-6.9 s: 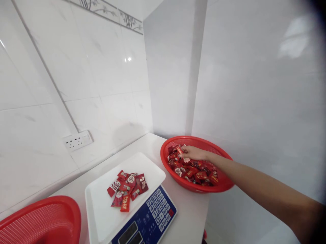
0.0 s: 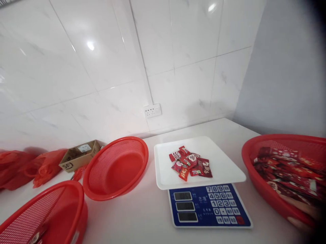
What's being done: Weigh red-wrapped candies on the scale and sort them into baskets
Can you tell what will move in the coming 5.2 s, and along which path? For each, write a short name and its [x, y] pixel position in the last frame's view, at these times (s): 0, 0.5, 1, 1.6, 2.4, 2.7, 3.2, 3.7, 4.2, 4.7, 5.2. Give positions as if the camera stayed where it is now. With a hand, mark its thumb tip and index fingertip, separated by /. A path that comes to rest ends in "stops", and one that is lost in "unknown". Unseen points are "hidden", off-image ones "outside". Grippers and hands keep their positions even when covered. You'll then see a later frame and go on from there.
red oval plastic basket: [117, 167] [118, 172] [118, 178] stops
dark red candy packet: [205, 167] [205, 167] [205, 167] [205, 167] [198, 171] [202, 167] [202, 168] [204, 168] [204, 168] [206, 167] [183, 158]
red candy packet with white lettering: [176, 156] [176, 156] [176, 156] [176, 156] [176, 156] [176, 156] [176, 156] [176, 156] [175, 156] [174, 157] [130, 170]
orange-red candy with yellow letters: [184, 174] [184, 174] [184, 174] [181, 167] hidden hidden hidden hidden hidden hidden hidden

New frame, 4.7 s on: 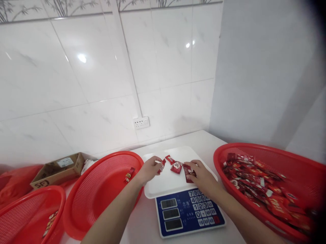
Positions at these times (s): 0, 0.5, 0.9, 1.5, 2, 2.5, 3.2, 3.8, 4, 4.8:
dark red candy packet: [189, 174] [169, 167] hidden hidden hidden hidden hidden hidden hidden hidden
red candy packet with white lettering: [161, 165] [120, 181] [121, 200] stops
red candy with round white logo: [176, 167] hidden hidden hidden [171, 169] [172, 174] [101, 198] stops
left hand: [162, 163]/[163, 162] [120, 176]/[123, 172] [112, 196]/[113, 186] [133, 205]/[134, 194] [134, 206]/[136, 196] [127, 213]/[133, 200] [126, 204]/[130, 193] [129, 195]/[132, 188] unknown
right hand: [190, 175]/[183, 164] [167, 167]/[164, 157] [162, 167]/[160, 155] [164, 168]/[158, 164] [175, 166]/[170, 164] [173, 172]/[170, 171] [169, 164]/[163, 161] [163, 168]/[160, 151] [205, 157]/[201, 142] [252, 157]/[245, 156]

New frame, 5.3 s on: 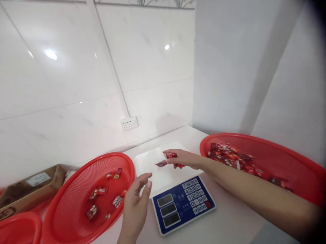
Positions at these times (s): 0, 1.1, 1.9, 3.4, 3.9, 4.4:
red candy with dark picture: [162, 163] [156, 167] stops
small orange candy: [178, 165] [181, 166] [178, 156] stops
left hand: [150, 181]/[150, 174] [128, 177]/[128, 172] [131, 178]/[132, 173] unknown
right hand: [167, 161]/[164, 155] [165, 158]/[163, 156] [181, 157]/[174, 154] unknown

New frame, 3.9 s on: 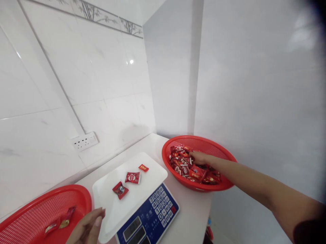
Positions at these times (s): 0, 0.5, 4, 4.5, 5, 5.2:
red candy with yellow label: hidden [176, 148] [125, 199] stops
large red packet with black characters: hidden hidden [109, 217] [91, 222] [104, 216] [127, 210]
orange-red packet with yellow print: hidden hidden hidden [148, 177] [165, 169] [185, 171]
right hand: [188, 160]/[187, 158] [179, 146]/[175, 144] [186, 148]/[186, 146] [153, 177]/[147, 175] [168, 168]/[165, 164] [187, 170]/[186, 165]

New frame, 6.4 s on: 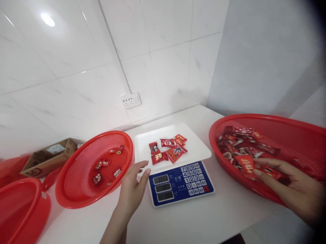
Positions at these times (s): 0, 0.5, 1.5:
small orange candy: [181, 138] [181, 138] [192, 129]
left hand: [148, 170]/[147, 163] [171, 140]/[175, 139] [195, 133]/[190, 130]
right hand: [254, 170]/[256, 162] [253, 172]/[247, 163] [253, 171]/[244, 163]

